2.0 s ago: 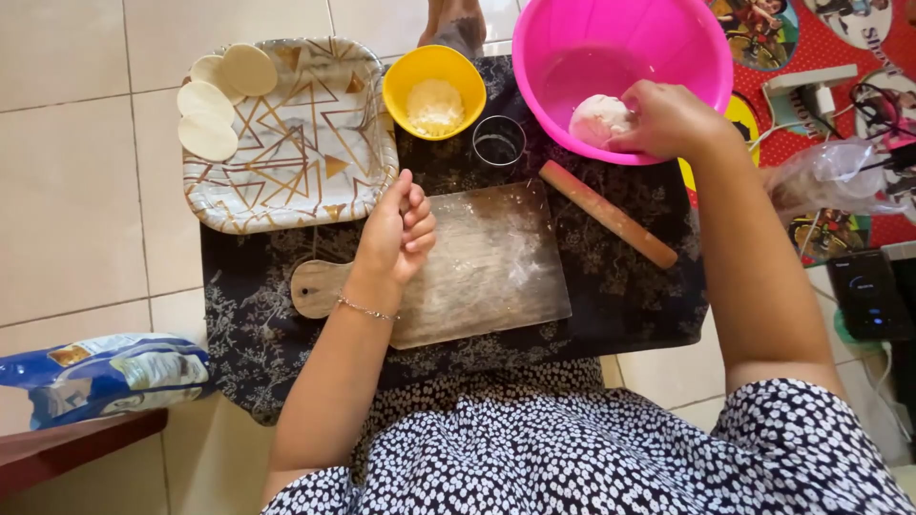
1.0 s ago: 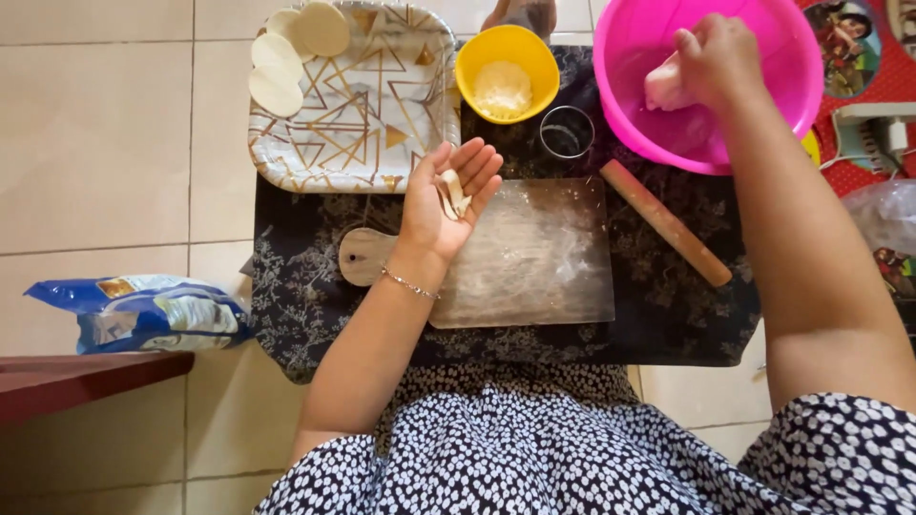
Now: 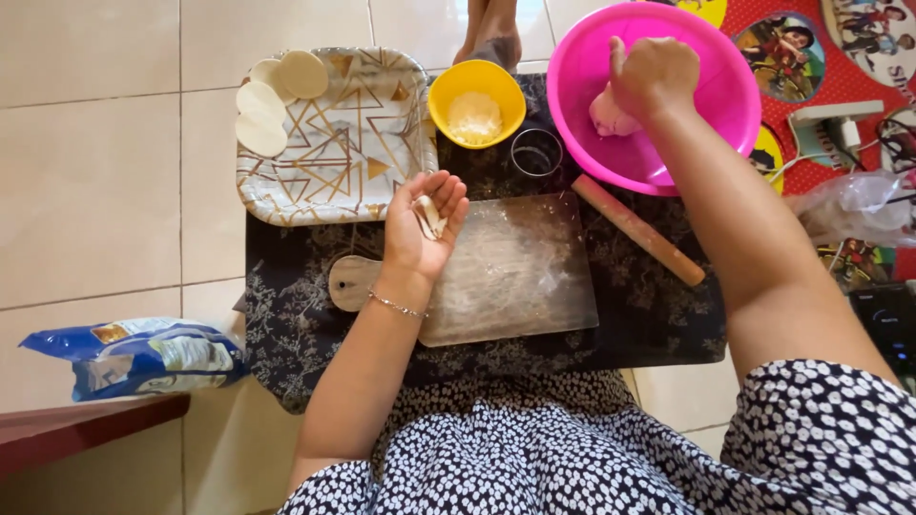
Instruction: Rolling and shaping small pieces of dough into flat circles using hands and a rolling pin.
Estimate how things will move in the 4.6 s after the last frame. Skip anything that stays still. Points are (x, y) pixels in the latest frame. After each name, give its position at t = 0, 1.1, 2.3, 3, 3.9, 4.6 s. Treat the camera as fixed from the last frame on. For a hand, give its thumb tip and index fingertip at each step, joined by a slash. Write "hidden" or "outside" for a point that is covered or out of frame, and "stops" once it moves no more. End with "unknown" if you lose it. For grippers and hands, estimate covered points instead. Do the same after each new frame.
large lump of dough: (614, 112) (639, 106) (640, 100) (660, 110) stops
small ball of dough: (429, 216) (425, 212) (427, 212) (423, 216) (435, 217) (450, 196)
left hand: (419, 177)/(440, 175) (417, 173)/(435, 171) (420, 174)/(438, 171) (415, 184)/(439, 167) (404, 155)/(440, 184) (422, 175)/(452, 169)
right hand: (614, 38)/(644, 86) (669, 104)/(674, 96) (689, 82)/(690, 74) (712, 64)/(715, 52) (433, 248)/(433, 207) (498, 240)/(498, 207)

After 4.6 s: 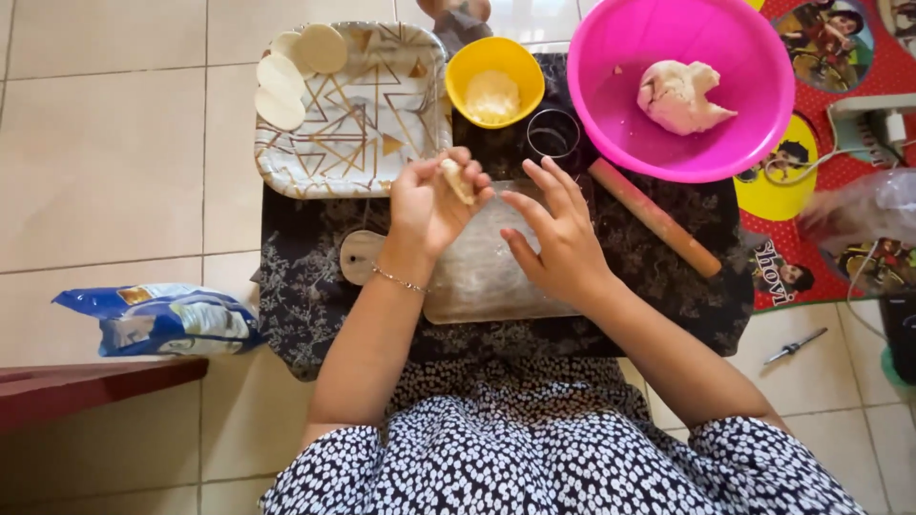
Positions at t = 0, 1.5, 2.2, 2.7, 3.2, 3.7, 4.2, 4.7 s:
small ball of dough: (458, 180) hidden (527, 211) (534, 198) (547, 198) (559, 198) (567, 192) (575, 186)
left hand: (430, 157)/(461, 152) (484, 158)/(540, 188) (454, 161)/(483, 165) (464, 164)/(483, 166) (466, 163)/(485, 169) (472, 170)/(486, 168) stops
right hand: (503, 226)/(505, 192) (508, 172)/(534, 181) (523, 192)/(511, 195) (516, 200)/(514, 195) (576, 146)/(563, 215) (546, 175)/(536, 177) (574, 139)/(567, 200) (587, 141)/(557, 165)

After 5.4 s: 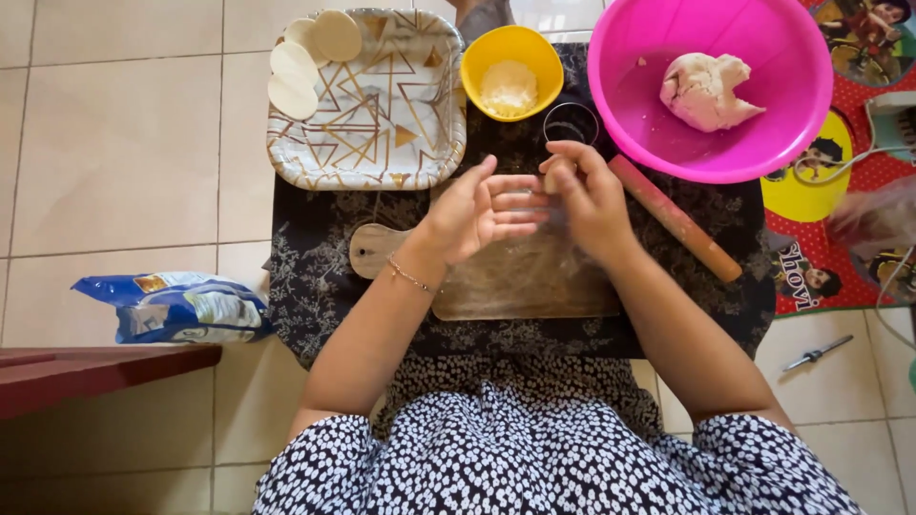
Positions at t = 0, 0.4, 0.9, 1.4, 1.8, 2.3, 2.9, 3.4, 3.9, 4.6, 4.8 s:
small ball of dough: (555, 175) (479, 198) (472, 177) (441, 199) (450, 167) hidden hidden (452, 185) stops
left hand: (489, 152)/(536, 179) (468, 145)/(505, 183) (457, 159)/(485, 148) (421, 138)/(458, 182) (435, 133)/(460, 135) (426, 135)/(439, 181) (437, 135)/(462, 153) (445, 146)/(473, 154) (424, 141)/(426, 186) (409, 135)/(417, 179) (432, 155)/(450, 150)
right hand: (557, 173)/(551, 147) (539, 202)/(542, 156) (540, 186)/(546, 161) (540, 181)/(544, 167) (548, 177)/(550, 166) (545, 178)/(546, 170) (547, 169)/(552, 159) (557, 175)/(546, 165) (553, 176)/(544, 163) (564, 177)/(554, 143) (562, 178)/(552, 145)

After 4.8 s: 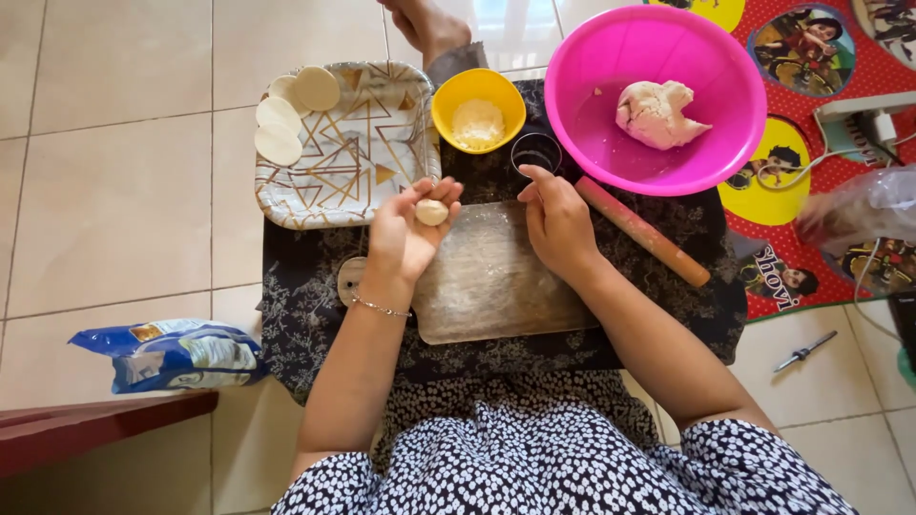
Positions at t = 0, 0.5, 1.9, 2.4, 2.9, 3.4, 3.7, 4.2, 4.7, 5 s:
small ball of dough: (431, 212) hidden (411, 207) (423, 200) (416, 201) (408, 201) (404, 199) (397, 194) (393, 210) (402, 204)
left hand: (409, 186)/(426, 181) (383, 172)/(406, 208) (398, 170)/(415, 183) (408, 190)/(422, 172) (377, 167)/(395, 194) (400, 171)/(409, 170) (356, 168)/(384, 195) (375, 166)/(399, 174) (368, 167)/(390, 194) (393, 167)/(402, 185)
right hand: (534, 198)/(520, 169) (520, 198)/(521, 164) stops

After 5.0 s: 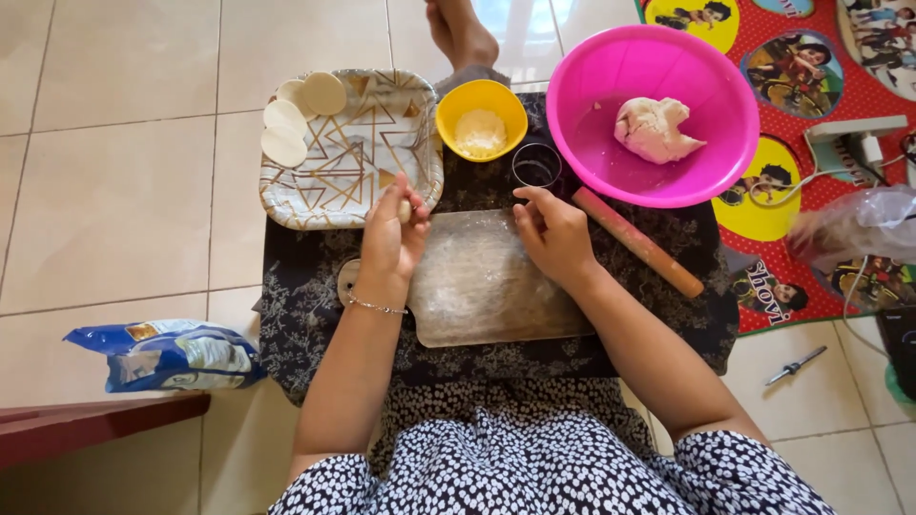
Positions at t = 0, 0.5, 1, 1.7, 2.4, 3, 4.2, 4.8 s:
left hand: (396, 173)/(404, 191) (381, 177)/(411, 187) (407, 180)/(421, 196) (409, 179)/(429, 200) (400, 174)/(420, 210) (400, 176)/(430, 191) (405, 192)/(414, 183) (381, 181)/(401, 192)

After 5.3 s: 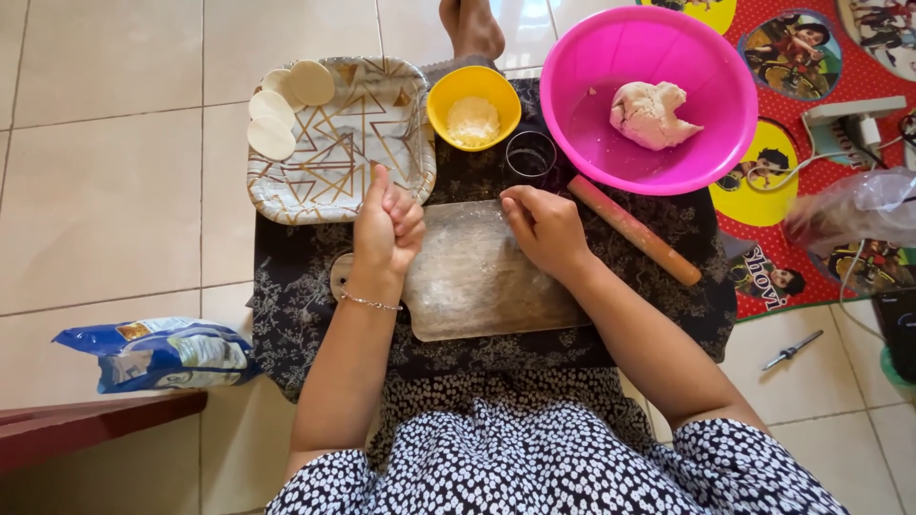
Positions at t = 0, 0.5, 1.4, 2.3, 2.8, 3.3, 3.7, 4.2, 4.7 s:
small ball of dough: (394, 205) (394, 203) hidden (388, 206) (396, 203) (404, 200) (440, 204) (488, 209) (537, 215)
left hand: (374, 164)/(382, 208) (377, 166)/(396, 180) (360, 164)/(378, 207) (370, 167)/(388, 182) (374, 167)/(394, 207) (390, 168)/(410, 175) (356, 168)/(379, 202) (450, 185)/(498, 191) (425, 191)/(456, 199)
right hand: (505, 200)/(503, 195) (504, 202)/(500, 194) (504, 202)/(502, 195) (506, 200)/(502, 197) (506, 200)/(504, 198) (509, 200)/(501, 197) (509, 200)/(502, 197) (476, 232)/(478, 211) (526, 191)/(528, 202)

